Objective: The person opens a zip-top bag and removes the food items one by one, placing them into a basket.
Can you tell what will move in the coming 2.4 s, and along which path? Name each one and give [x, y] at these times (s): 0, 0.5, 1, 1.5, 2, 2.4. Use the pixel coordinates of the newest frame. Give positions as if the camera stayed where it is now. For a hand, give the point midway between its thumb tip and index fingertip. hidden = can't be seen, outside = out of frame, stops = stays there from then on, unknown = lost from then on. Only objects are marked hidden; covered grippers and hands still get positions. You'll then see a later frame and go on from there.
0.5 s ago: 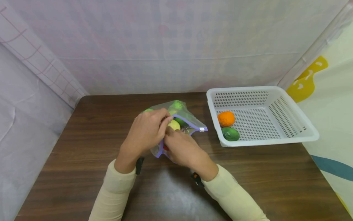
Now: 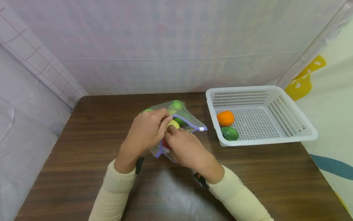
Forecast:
red-orange persimmon: [167, 144] [170, 143] [174, 141] [186, 128] [200, 109] [205, 97]
right hand: [167, 143] [168, 143] [171, 142] [181, 129] [196, 111] [203, 100]

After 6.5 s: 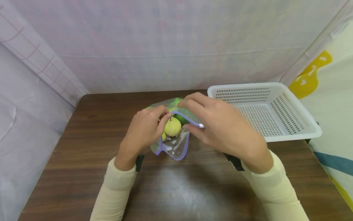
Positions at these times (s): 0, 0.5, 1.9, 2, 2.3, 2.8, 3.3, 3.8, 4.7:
right hand: [180, 118] [170, 132] [163, 128] [163, 127] [166, 126] [166, 127] stops

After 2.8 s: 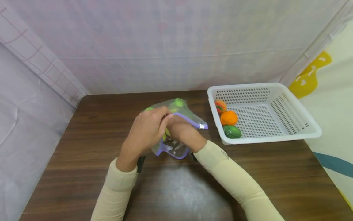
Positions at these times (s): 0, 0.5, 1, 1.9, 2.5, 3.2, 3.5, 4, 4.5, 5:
round pale yellow pear: [169, 131] [169, 131] [170, 132] [171, 133] [168, 137] [167, 141] [168, 143] [170, 145] [172, 147] [175, 143]
right hand: [166, 128] [167, 128] [167, 129] [169, 129] [168, 132] [167, 140] [166, 142] [168, 146] [170, 149] [173, 147]

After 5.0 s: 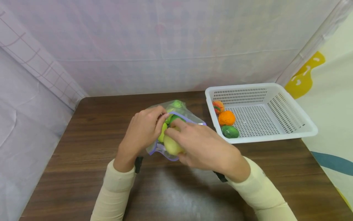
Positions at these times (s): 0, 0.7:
round pale yellow pear: [174, 143] [184, 126]
right hand: [172, 147] [181, 130]

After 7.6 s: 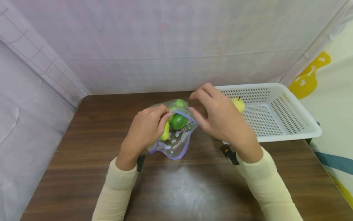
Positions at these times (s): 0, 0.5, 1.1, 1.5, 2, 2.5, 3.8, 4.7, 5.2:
bright green pear: [164, 131] [164, 131] [164, 131] [164, 131] hidden hidden hidden [164, 138] [165, 139]
right hand: [189, 105] [168, 138] [165, 136] [162, 134] [160, 134] [160, 131] [162, 129] [164, 134] [164, 133]

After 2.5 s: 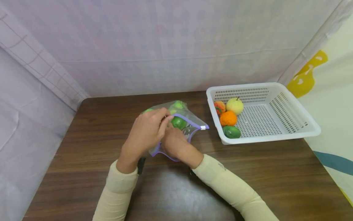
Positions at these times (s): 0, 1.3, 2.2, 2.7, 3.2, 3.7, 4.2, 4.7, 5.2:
bright green pear: hidden hidden [162, 140] [163, 140] [162, 141] [162, 143] [165, 144] [171, 143] [179, 137]
right hand: [159, 132] [161, 131] [163, 135] [163, 135] [160, 135] [159, 138] [166, 142] [169, 140] [176, 135]

